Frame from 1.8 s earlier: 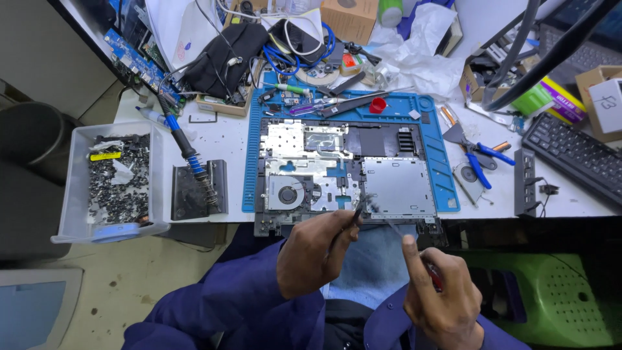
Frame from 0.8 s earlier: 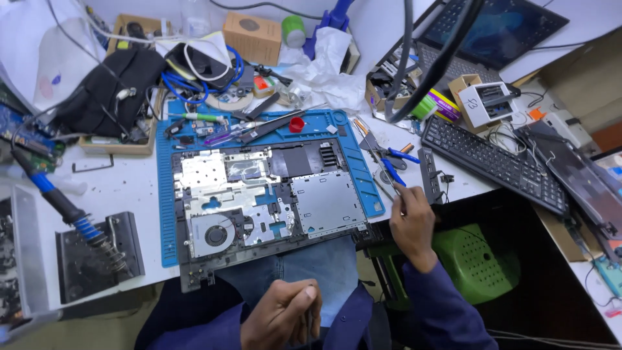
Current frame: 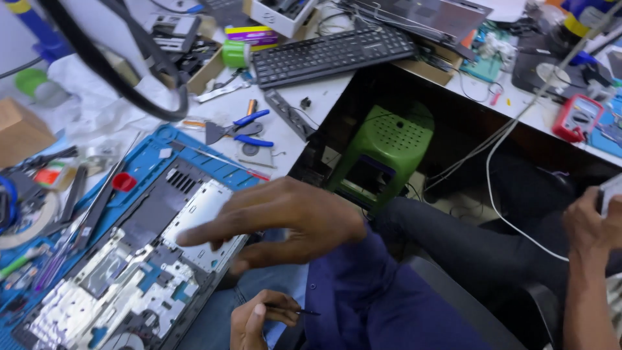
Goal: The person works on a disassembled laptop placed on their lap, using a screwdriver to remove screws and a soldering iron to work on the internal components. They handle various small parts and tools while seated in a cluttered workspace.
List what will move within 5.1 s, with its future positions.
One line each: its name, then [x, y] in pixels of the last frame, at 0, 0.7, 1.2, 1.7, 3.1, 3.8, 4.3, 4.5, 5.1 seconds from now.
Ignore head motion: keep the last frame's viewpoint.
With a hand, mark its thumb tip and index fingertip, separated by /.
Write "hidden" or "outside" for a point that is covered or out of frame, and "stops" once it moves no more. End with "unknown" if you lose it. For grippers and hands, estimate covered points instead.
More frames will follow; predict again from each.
thin metal spudger: [290, 310] [326, 293] [418, 238] [391, 239] [338, 250] [342, 242] [331, 236] [327, 226] [298, 241]
left hand: [262, 302]/[293, 315] [278, 303]/[279, 278] [233, 333]/[252, 292] [259, 320]/[279, 296] outside/[193, 347] outside outside [341, 311]/[342, 289] [255, 279]/[247, 257]
right hand: [246, 257]/[203, 231] [325, 284]/[313, 290] [408, 231]/[399, 221] [389, 233]/[382, 225] [329, 246]/[315, 247] [331, 244]/[321, 240] [320, 245]/[314, 238] [311, 249]/[306, 243] [285, 256]/[281, 234]

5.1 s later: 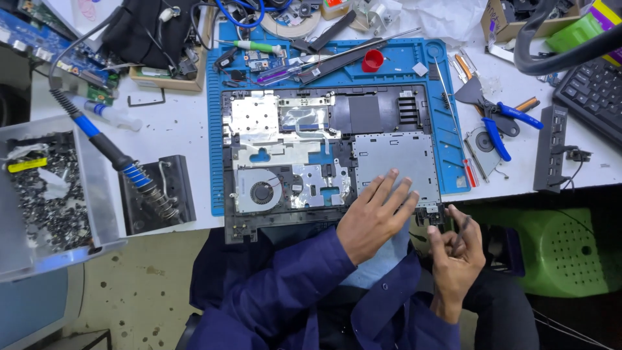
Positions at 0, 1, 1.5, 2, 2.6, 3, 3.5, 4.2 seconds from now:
thin metal spudger: [462, 230] [417, 211] [411, 190] [414, 190] [415, 176] [373, 155] [392, 150] [384, 154]
left hand: [395, 213]/[415, 195] [373, 208]/[401, 181] [377, 207]/[401, 180] [393, 205]/[408, 177] [393, 211]/[409, 174] [387, 193]/[394, 166] [391, 193]/[404, 165] [393, 197]/[408, 168]
right hand: [434, 227]/[452, 209] [410, 210]/[411, 196] [415, 195]/[411, 170] [414, 196]/[408, 171] [414, 180]/[404, 162] [381, 157]/[373, 161] [399, 157]/[382, 149] [398, 160]/[378, 149]

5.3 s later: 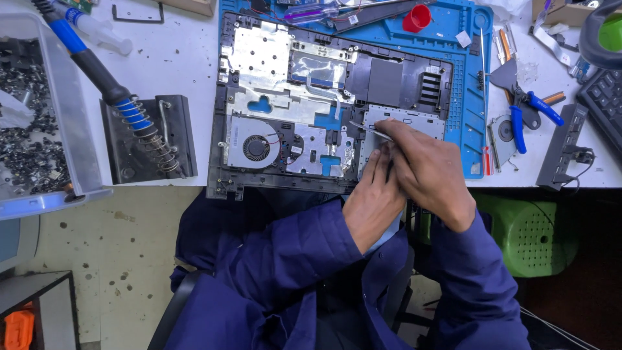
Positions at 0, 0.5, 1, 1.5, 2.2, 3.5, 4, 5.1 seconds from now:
thin metal spudger: [381, 134] [379, 148] [514, 179] [449, 187] [444, 184] outside outside [467, 145]
left hand: [399, 180]/[405, 159] [403, 181]/[400, 162] [404, 192]/[424, 161] [407, 196]/[433, 168] [392, 193]/[433, 169] [386, 196]/[440, 179] [374, 189]/[431, 176] [391, 205]/[407, 176]
right hand: [394, 146]/[375, 125] [391, 147]/[368, 124] [506, 166]/[492, 144] [468, 185]/[456, 164] [467, 183]/[451, 164] outside outside [491, 178]/[484, 144]

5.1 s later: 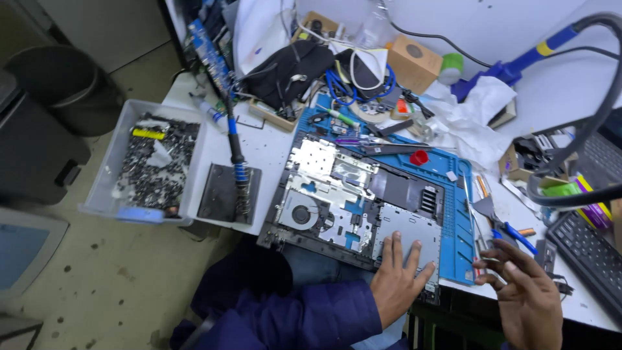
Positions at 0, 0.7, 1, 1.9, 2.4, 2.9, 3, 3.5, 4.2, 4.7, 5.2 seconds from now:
thin metal spudger: [483, 255] [506, 253] stops
blue and black soldering iron: [235, 148] [235, 148] [247, 129] [510, 225] [587, 275] [583, 267] [574, 267] [576, 266] [554, 273] [533, 251] [576, 246]
long black laptop battery: [391, 150] [391, 150] [391, 150] [391, 150] [391, 150] [391, 150] [391, 150] [391, 150] [391, 150] [391, 150] [419, 141]
left hand: [421, 289]/[436, 263] [420, 279]/[423, 268] [428, 302]/[433, 287] [436, 292]/[451, 270] [431, 280]/[454, 259] [423, 284]/[454, 263] [422, 284]/[456, 262] [463, 300]/[469, 257] outside/[602, 347] [410, 189]/[407, 161] [398, 145]/[401, 131]
right hand: [510, 262]/[501, 237] [248, 111]/[263, 109] [236, 107]/[244, 126] [544, 194]/[547, 187] [570, 260]/[577, 252] [568, 253]/[578, 260] [562, 254]/[567, 257] [581, 253]/[566, 249] [542, 246]/[557, 258] [524, 248]/[531, 245] [559, 245]/[571, 227]

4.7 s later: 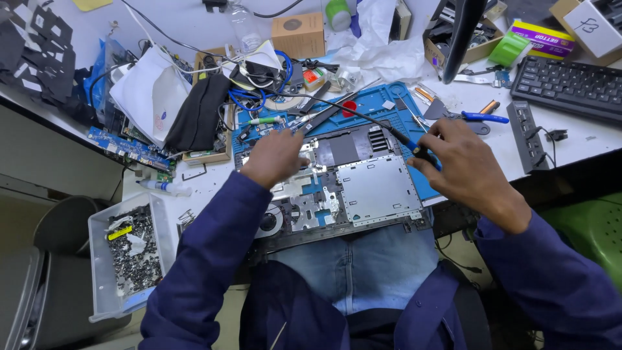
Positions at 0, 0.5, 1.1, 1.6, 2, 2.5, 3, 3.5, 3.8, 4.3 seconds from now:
blue and black soldering iron: [425, 154] [445, 129] [434, 135] [430, 126] [427, 130] [422, 134] [419, 137] [418, 143] [417, 143] [401, 154]
long black laptop battery: [323, 117] [318, 113] [324, 93] [327, 100] stops
left hand: [312, 163]/[299, 142] [301, 128]/[296, 116] [283, 100]/[295, 91] [282, 131]/[288, 128] [278, 116]/[283, 107] [253, 137]/[259, 140] [244, 122]/[252, 117] [272, 172]/[259, 152] [290, 258]/[282, 213] [264, 262]/[257, 231]
right hand: [413, 157]/[423, 149] [433, 137]/[433, 116] [420, 145]/[420, 130] [410, 155]/[411, 127] [407, 159]/[408, 126] [400, 166]/[405, 131] [397, 168]/[403, 132] [395, 171]/[403, 142] [392, 170]/[403, 142] [384, 180]/[394, 149]

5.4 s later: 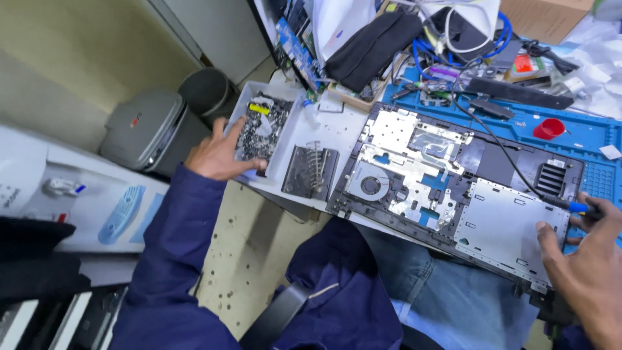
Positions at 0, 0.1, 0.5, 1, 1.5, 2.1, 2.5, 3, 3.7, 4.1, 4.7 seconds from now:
blue and black soldering iron: [595, 210] [591, 204] [588, 204] [586, 202] [583, 206] [581, 212] [559, 195] hidden hidden hidden [546, 181]
white syringe with blue label: [310, 110] [310, 110] [310, 110] [306, 121] [265, 99] [286, 85] [397, 88] outside outside outside hidden
clear plastic bin of screws: [260, 131] [259, 136] [240, 112] stops
left hand: [267, 161]/[245, 116] [262, 170]/[241, 121] [301, 123]/[312, 108] [306, 121]/[315, 114] [252, 105]/[253, 94] [263, 104]/[279, 100] [367, 95]/[393, 98] [615, 239]/outside outside outside [405, 270]/[422, 243]
right hand: [542, 222]/[589, 196] [540, 221]/[586, 194] [538, 218]/[583, 195] [537, 217]/[582, 192] [536, 222]/[573, 195] [521, 222]/[565, 197] [511, 216]/[545, 190] [514, 196]/[531, 183] [523, 195]/[543, 177] [517, 215]/[538, 192] [511, 195]/[526, 168]

